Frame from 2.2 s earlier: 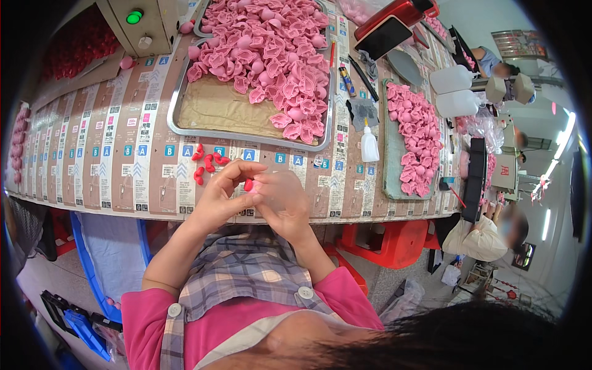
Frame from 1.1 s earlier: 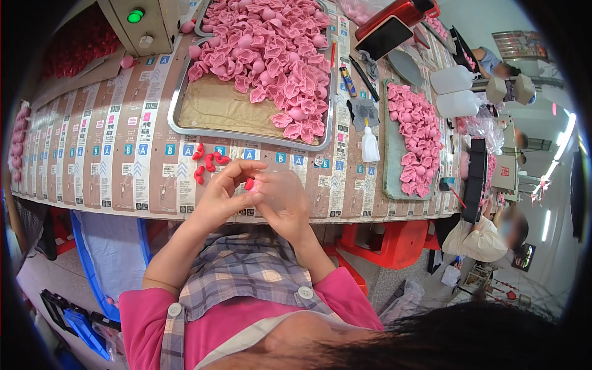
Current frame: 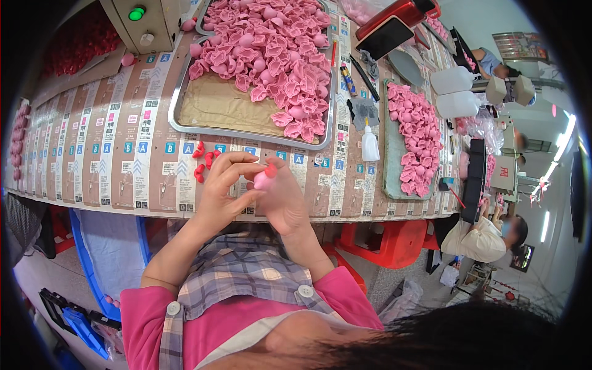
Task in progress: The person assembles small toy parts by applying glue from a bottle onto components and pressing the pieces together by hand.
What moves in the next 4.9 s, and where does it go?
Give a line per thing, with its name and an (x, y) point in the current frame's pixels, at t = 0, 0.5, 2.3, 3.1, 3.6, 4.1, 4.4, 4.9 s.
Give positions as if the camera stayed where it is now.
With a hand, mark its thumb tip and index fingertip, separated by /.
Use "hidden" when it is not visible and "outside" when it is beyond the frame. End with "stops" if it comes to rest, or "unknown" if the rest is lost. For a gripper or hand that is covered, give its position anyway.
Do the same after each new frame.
pink toy with red tip: (264, 179) (260, 184) (258, 181) (140, 61) stops
small red plastic piece: hidden hidden hidden hidden hidden (249, 166) (275, 171) (275, 155)
left hand: (262, 195)/(259, 168) (255, 195)/(262, 171) (255, 194)/(256, 169) (140, 66)/(139, 56) (132, 71)/(131, 56) (235, 94)/(234, 86) (262, 95)/(255, 85) (256, 154)/(262, 140)
right hand: (276, 181)/(271, 159) (262, 190)/(263, 165) (257, 188)/(256, 168) (269, 183)/(270, 173) (260, 182)/(261, 173) (248, 174)/(254, 165) (275, 175)/(280, 168) (280, 163)/(284, 156)

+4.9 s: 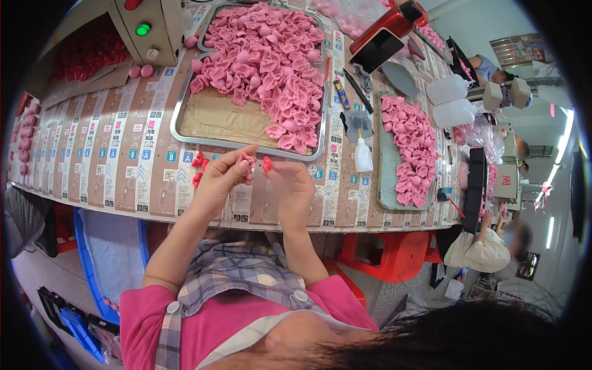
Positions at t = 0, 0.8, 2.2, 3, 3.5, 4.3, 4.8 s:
pink hollow half shell: (246, 165) (251, 167) (258, 180) (257, 178) (247, 175) (259, 181) (260, 182)
small red plastic piece: (267, 166) (261, 167) (266, 179) (263, 182) (245, 185) (254, 190) (254, 192)
white glue bottle with yellow nozzle: (364, 156) (364, 156) (364, 156) (364, 156) (362, 154) (317, 198) (292, 202)
left hand: (250, 164)/(257, 151) (254, 175)/(256, 151) (256, 185)/(259, 167) (253, 185)/(259, 167) (252, 188)/(253, 161) (260, 196)/(263, 172) (262, 200)/(264, 174)
right hand: (272, 172)/(276, 166) (265, 177)/(268, 172) (266, 180)/(268, 167) (261, 188)/(266, 175) (359, 154)/(371, 154) (306, 208)/(334, 184) (270, 214)/(304, 193)

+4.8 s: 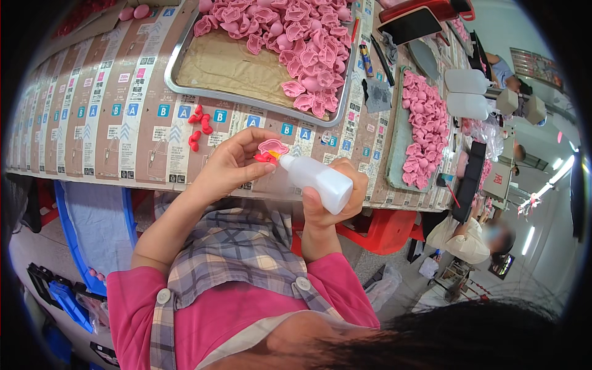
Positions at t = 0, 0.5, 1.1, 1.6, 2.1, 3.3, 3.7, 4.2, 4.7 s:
pink hollow half shell: (273, 147) (272, 147) (270, 147) (267, 143) (267, 143) (270, 143) (271, 143) (270, 144) (261, 139)
small red plastic piece: (265, 158) (265, 158) (265, 158) (261, 155) (262, 155) (263, 154) (264, 154) (264, 155) (255, 150)
white glue bottle with yellow nozzle: (319, 180) (317, 183) (324, 174) (342, 180) (334, 182) (344, 178) (343, 178) (340, 177) (392, 161)
left hand: (274, 168)/(278, 137) (273, 166)/(278, 136) (273, 167)/(277, 137) (267, 162)/(269, 131) (269, 162)/(270, 131) (271, 161)/(273, 132) (271, 161)/(274, 132) (271, 162)/(274, 134) (263, 157)/(265, 127)
right hand: (293, 192)/(331, 169) (291, 187)/(328, 169) (298, 179)/(336, 163) (318, 184)/(356, 168) (308, 191)/(343, 172) (320, 177)/(356, 166) (317, 178)/(354, 166) (313, 178)/(352, 164) (390, 160)/(399, 157)

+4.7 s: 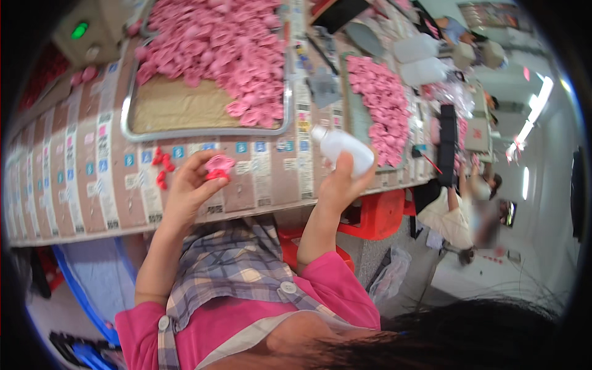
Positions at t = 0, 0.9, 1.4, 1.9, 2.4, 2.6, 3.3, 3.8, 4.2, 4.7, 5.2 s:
pink hollow half shell: (220, 164) (204, 147) (205, 151) (219, 162) (227, 168) (229, 170) (229, 182) (231, 185) (224, 176) (239, 170) (243, 182)
small red plastic piece: (217, 175) (203, 160) (205, 164) (216, 173) (225, 179) (227, 181) (218, 182) (220, 175) (214, 166) hidden hidden
white glue bottle with yellow nozzle: (345, 151) (336, 114) stops
pink rounded half shell: hidden hidden (277, 152) (282, 152) (237, 171) (236, 172) (230, 177) (231, 181) (224, 173) (237, 168) (241, 179)
left hand: (225, 179)/(222, 151) (208, 163)/(202, 137) (211, 167)/(207, 140) (222, 178)/(217, 149) (235, 187)/(233, 156) (237, 191)/(234, 160) (231, 191)/(226, 153) (223, 187)/(231, 148) (212, 177)/(231, 144) (227, 171)/(247, 135) (223, 174)/(248, 134)
right hand: (344, 150)/(355, 144) (368, 127)/(373, 126) (280, 155)/(285, 144) (281, 159)/(289, 147) (240, 184)/(246, 162) (239, 185)/(244, 163) (237, 191)/(240, 159) (223, 200)/(226, 172) (219, 192)/(226, 166) (234, 186)/(238, 159) (233, 173)/(235, 152)

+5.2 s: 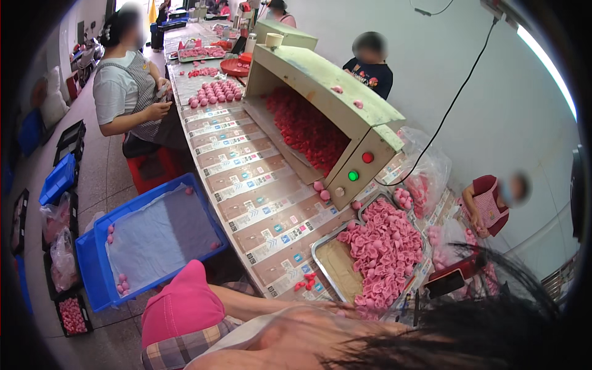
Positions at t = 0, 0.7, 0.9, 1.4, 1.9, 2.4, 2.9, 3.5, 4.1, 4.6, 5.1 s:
pink hollow half shell: (334, 326) (331, 333) (327, 335) (326, 312) (337, 302) (339, 303) (333, 305) (321, 221) (329, 209) stops
small red plastic piece: hidden hidden hidden hidden hidden (340, 295) (344, 304) (328, 222) hidden hidden hidden
pink rounded half shell: (335, 324) (332, 331) (329, 334) (328, 312) (339, 301) (341, 303) (333, 305) (321, 221) (329, 209) stops
left hand: (340, 311)/(357, 311) (330, 330)/(352, 330) (327, 329)/(343, 329) (331, 302)/(343, 305) (344, 295)/(353, 292) (332, 308)/(345, 284) (328, 309)/(341, 297) (321, 226)/(327, 217) (329, 209)/(336, 203) (332, 219)/(337, 216) (347, 233)/(348, 231)
right hand: (336, 318)/(345, 311) (324, 331)/(336, 326) (321, 334)/(333, 330) (325, 314)/(336, 309) (334, 304)/(345, 298) (333, 305)/(347, 297) (340, 309)/(340, 299) (352, 308)/(352, 298) (350, 309)/(348, 302) (310, 297)/(314, 294) (294, 293)/(302, 289)

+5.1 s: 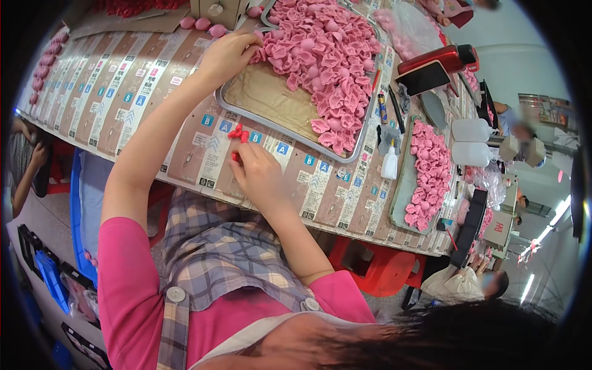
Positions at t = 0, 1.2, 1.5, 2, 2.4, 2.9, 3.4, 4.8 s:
white glue bottle with yellow nozzle: (390, 164) (390, 164) (390, 164) (390, 164) (390, 164) (390, 164) (386, 163) (330, 183)
pink hollow half shell: (258, 54) (284, 134) (291, 146) (292, 156) (296, 152) (291, 146) (293, 153) (290, 154)
small red plastic piece: (236, 157) (297, 144) (301, 146) (302, 160) (304, 159) (290, 156) (289, 162) (284, 163)
left hand: (258, 49)/(260, 45) (285, 140)/(292, 127) (288, 152)/(296, 135) (290, 164)/(297, 141) (293, 155)/(297, 157) (292, 160)/(295, 135) (291, 168)/(295, 143) (289, 170)/(294, 146)
right hand: (235, 162)/(241, 151) (297, 150)/(302, 134) (298, 153)/(303, 138) (301, 164)/(305, 149) (296, 167)/(305, 154) (391, 165)/(399, 167) (383, 162)/(388, 171) (324, 191)/(347, 176)

